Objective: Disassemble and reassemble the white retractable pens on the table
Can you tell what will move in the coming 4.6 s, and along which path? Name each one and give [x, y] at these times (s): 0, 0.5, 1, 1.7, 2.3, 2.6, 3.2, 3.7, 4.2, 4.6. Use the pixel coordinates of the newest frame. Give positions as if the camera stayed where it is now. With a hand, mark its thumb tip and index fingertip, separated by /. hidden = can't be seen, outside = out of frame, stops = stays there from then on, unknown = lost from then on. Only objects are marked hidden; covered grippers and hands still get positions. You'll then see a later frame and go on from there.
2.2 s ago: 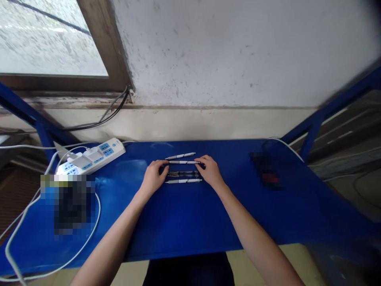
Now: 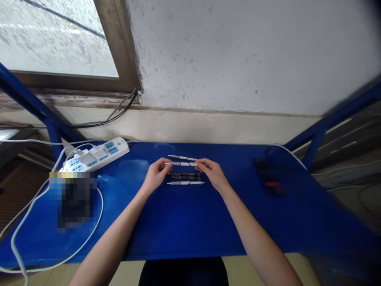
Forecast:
white retractable pen (main barrel): [185, 164] [185, 164] [187, 163] [197, 162] [200, 157] [201, 157] [205, 159] [202, 158] [202, 161] [204, 157]
grey pen grip section: [175, 164] [175, 164] [174, 163] [168, 161] stops
left hand: [173, 163]/[173, 164] [174, 165]/[173, 165] [171, 162]/[171, 167] [167, 160]/[167, 160] [168, 161]/[166, 160] [167, 160]/[170, 158] stops
right hand: [198, 164]/[195, 163] [199, 163]/[195, 163] [199, 163]/[196, 162] [205, 161]/[204, 161] [206, 160]/[206, 160] [206, 160]/[204, 159] [206, 159]/[204, 157] [203, 161]/[201, 158] [202, 161]/[200, 159] [205, 161]/[204, 159]

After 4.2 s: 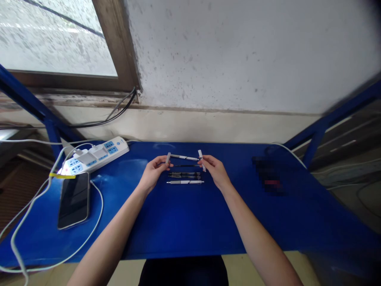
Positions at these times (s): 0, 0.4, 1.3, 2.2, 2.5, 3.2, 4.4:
grey pen grip section: [168, 159] [166, 158] [170, 159] [169, 159] [170, 159] [174, 164] [171, 160]
thin pen ink refill: [186, 165] [186, 165] [186, 165] [189, 158] [188, 158] [188, 164] [181, 159]
left hand: [171, 162]/[171, 158] [171, 162]/[170, 159] [171, 161]/[170, 161] [169, 159]/[170, 161] [171, 161]/[171, 161] [173, 164]/[174, 168] [168, 159]/[171, 161]
right hand: [201, 160]/[200, 158] [204, 160]/[203, 158] [200, 165]/[198, 164] [203, 160]/[202, 161] [202, 161]/[200, 162] stops

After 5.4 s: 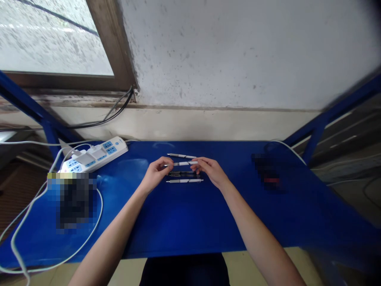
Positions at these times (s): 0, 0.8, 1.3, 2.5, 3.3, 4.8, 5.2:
left hand: [174, 165]/[173, 164] [173, 163]/[173, 164] [172, 162]/[173, 168] [171, 163]/[172, 160] [173, 168]/[175, 169] [168, 160]/[171, 155] [169, 159]/[171, 160]
right hand: [198, 160]/[192, 160] [199, 160]/[194, 159] [198, 160]/[193, 160] [207, 155]/[198, 156] [194, 165]/[191, 167] [197, 156]/[194, 157] [196, 157]/[194, 159]

